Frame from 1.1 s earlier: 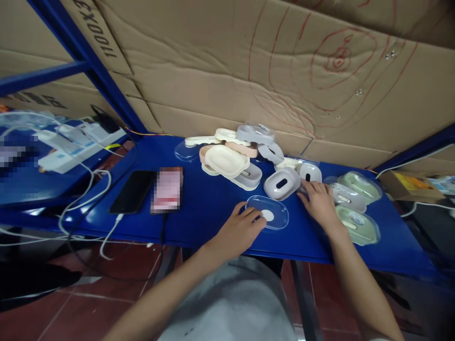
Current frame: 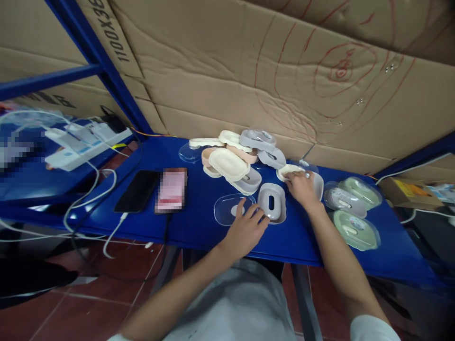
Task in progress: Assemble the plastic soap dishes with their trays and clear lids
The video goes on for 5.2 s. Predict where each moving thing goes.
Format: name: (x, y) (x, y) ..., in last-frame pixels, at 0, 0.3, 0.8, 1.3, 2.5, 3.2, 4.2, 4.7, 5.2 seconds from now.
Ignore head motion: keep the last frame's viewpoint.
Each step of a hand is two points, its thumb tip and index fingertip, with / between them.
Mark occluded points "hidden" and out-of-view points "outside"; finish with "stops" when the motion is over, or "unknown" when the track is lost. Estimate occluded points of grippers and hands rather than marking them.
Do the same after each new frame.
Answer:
clear oval lid: (234, 209) (234, 209) (234, 209) (234, 209) (232, 203) (254, 236) (250, 237) (418, 250) (389, 231)
gray slotted soap tray: (315, 185) (315, 185) (315, 185) (302, 199) (247, 237) (254, 240) (250, 240) (418, 253) (388, 233)
gray slotted soap tray: (272, 203) (272, 194) (271, 199) (271, 199) (271, 199) (271, 199) (271, 199) (270, 198) (253, 216)
cream soap dish base: (289, 172) (286, 175) (274, 231) (258, 236) hidden hidden hidden hidden hidden
left hand: (265, 223)/(268, 220) (262, 213)/(266, 209) (250, 241)/(261, 237) (244, 255)/(246, 240) (219, 220)/(227, 214) (236, 228)/(243, 215) (239, 260)/(239, 220) (271, 242)/(280, 218) (246, 235)/(240, 234)
right hand: (288, 180)/(283, 176) (291, 179)/(287, 179) (288, 221)/(282, 208) (311, 211)/(307, 198) (258, 259)/(246, 247) (255, 254)/(256, 236) (259, 256)/(259, 232) (393, 251)/(443, 257) (344, 215)/(348, 201)

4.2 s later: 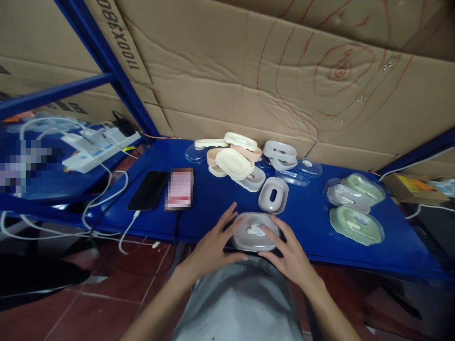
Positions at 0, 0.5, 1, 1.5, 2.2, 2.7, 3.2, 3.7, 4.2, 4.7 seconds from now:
clear oval lid: (256, 230) (422, 242) (391, 224) stops
gray slotted soap tray: (256, 233) (422, 245) (390, 226) stops
gray slotted soap tray: (273, 195) (274, 194) (258, 211) (245, 198) (227, 211) (256, 208) (255, 210) (253, 216) stops
cream soap dish base: (234, 163) (234, 163) (234, 163) (234, 163) (264, 185) (261, 223) (257, 225) hidden hidden hidden
clear oval lid: (293, 177) (293, 177) (293, 177) (293, 177) (293, 177) (293, 177) (293, 177) (291, 185) (287, 199) (248, 214)
left hand: (245, 254)/(245, 215) (276, 237)/(284, 213) (252, 230)/(246, 229) (233, 203)/(229, 190) (219, 230)/(218, 219) (246, 224)/(251, 215) (244, 225)/(250, 214) (245, 229)/(246, 220) (245, 230)/(246, 221) (247, 234)/(245, 201)
right hand: (264, 250)/(264, 227) (397, 245)/(447, 250) (346, 210)/(350, 196) (274, 192)/(265, 182) (276, 206)/(270, 199) (281, 217)/(279, 205) (265, 231)/(259, 219) (290, 195)/(290, 194) (290, 203)/(291, 188) (255, 234)/(250, 213)

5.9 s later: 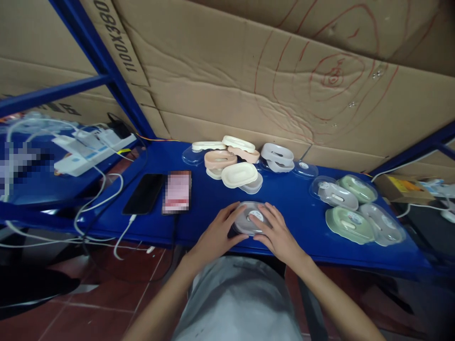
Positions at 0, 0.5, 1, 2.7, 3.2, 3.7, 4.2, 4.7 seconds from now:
gray slotted soap tray: (251, 219) (254, 219) (253, 218) (330, 168) stops
clear oval lid: (251, 217) (254, 216) (254, 215) (331, 166) stops
gray slotted soap tray: (338, 196) (338, 196) (338, 196) (338, 196) (316, 190) (275, 201) (273, 197) (268, 201)
cream soap dish base: hidden hidden hidden hidden hidden (265, 214) (241, 226) (228, 214)
clear oval lid: (322, 186) (322, 186) (322, 186) (322, 186) (322, 186) (322, 186) (322, 186) (302, 192)
left hand: (246, 234)/(247, 206) (247, 235)/(247, 207) (245, 233)/(243, 206) (247, 229)/(252, 217) (249, 230)/(254, 221) (254, 236)/(259, 214) (235, 241)/(235, 238) (224, 230)/(227, 223)
right hand: (256, 236)/(249, 217) (264, 231)/(259, 209) (313, 190)/(325, 181) (338, 174)/(341, 165) (311, 197)/(310, 192) (271, 212)/(268, 207) (283, 206)/(277, 196) (297, 198)/(295, 185)

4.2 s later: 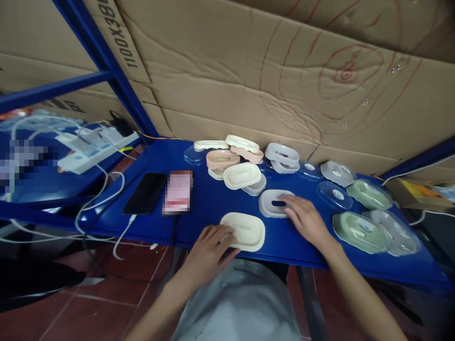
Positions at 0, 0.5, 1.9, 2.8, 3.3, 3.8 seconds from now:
gray slotted soap tray: (277, 203) (272, 206) (272, 206) (275, 212) (262, 232) (260, 231)
cream soap dish base: (242, 231) (229, 218) (226, 210) stops
clear oval lid: (335, 195) (308, 197) (306, 197) (306, 197) (306, 197) (289, 209)
cream soap dish base: (242, 175) (242, 175) (250, 177) (262, 237) hidden hidden
left hand: (235, 246)/(235, 242) (225, 233)/(228, 226) (223, 226)/(226, 222) (250, 253)/(254, 238) (249, 252)/(256, 246) (247, 248)/(250, 235)
right hand: (287, 210)/(281, 199) (302, 202)/(300, 188) (262, 189)/(259, 185) (287, 235)/(283, 223) (280, 256)/(271, 241) (298, 225)/(298, 211)

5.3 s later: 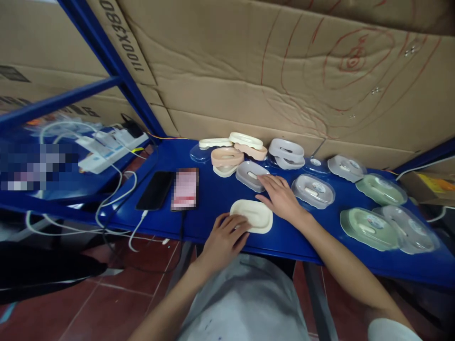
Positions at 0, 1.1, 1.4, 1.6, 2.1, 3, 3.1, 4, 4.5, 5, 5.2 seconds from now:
cream soap dish base: (251, 216) (237, 210) (250, 220) (261, 230) (262, 246) hidden hidden hidden hidden hidden hidden
gray slotted soap tray: (253, 176) (270, 184) stops
gray slotted soap tray: (287, 150) (287, 150) (288, 151) (289, 151) (263, 224) (264, 226) (263, 225) (261, 222) (256, 224) stops
clear oval lid: (316, 166) (316, 166) (316, 166) (316, 166) (316, 166) (314, 164) (312, 164) (311, 170) (256, 221) stops
left hand: (247, 233)/(253, 229) (230, 224)/(237, 218) (242, 237)/(253, 232) (245, 245)/(258, 239) (252, 243)/(259, 236) (252, 241)/(258, 235) (252, 241)/(259, 235) (251, 239)/(258, 233) (248, 239)/(250, 215) (248, 238)/(247, 208) (249, 238)/(248, 209)
right hand: (256, 195)/(255, 178) (307, 170)/(298, 158) (298, 161)/(291, 153) (288, 168)/(285, 161) (270, 246)/(264, 235) (307, 170)/(302, 156) (305, 169)/(301, 157) (306, 186)/(307, 161) (253, 242)/(252, 212) (255, 247)/(247, 215) (254, 243)/(248, 214)

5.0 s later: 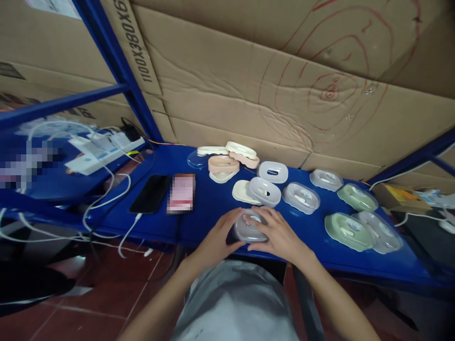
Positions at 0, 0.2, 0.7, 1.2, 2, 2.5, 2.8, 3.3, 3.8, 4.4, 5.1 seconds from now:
gray slotted soap tray: (251, 228) (251, 228) (328, 182) (318, 192) (316, 191) (316, 192) (310, 186) (305, 185) (302, 184) (304, 189) (301, 175)
clear oval lid: (251, 225) (251, 225) (329, 179) (319, 189) (316, 189) (317, 189) (311, 184) (306, 184) (303, 182) (305, 187) (302, 172)
left hand: (243, 240)/(243, 210) (243, 240)/(244, 211) (242, 234)/(248, 215) (246, 219)/(251, 204) (244, 218)/(248, 204) (244, 218)/(248, 205) (244, 218)/(248, 204) (244, 218)/(248, 204) (244, 218)/(249, 204) (252, 221)/(259, 213) (304, 222)/(307, 214)
right hand: (249, 248)/(243, 217) (248, 244)/(244, 217) (322, 188)/(331, 172) (317, 190)/(315, 176) (320, 198)/(319, 185) (321, 201)/(321, 188) (318, 199)/(314, 183) (313, 189)/(308, 176) (298, 184)/(299, 173) (306, 197)/(302, 177) (303, 177)/(303, 167)

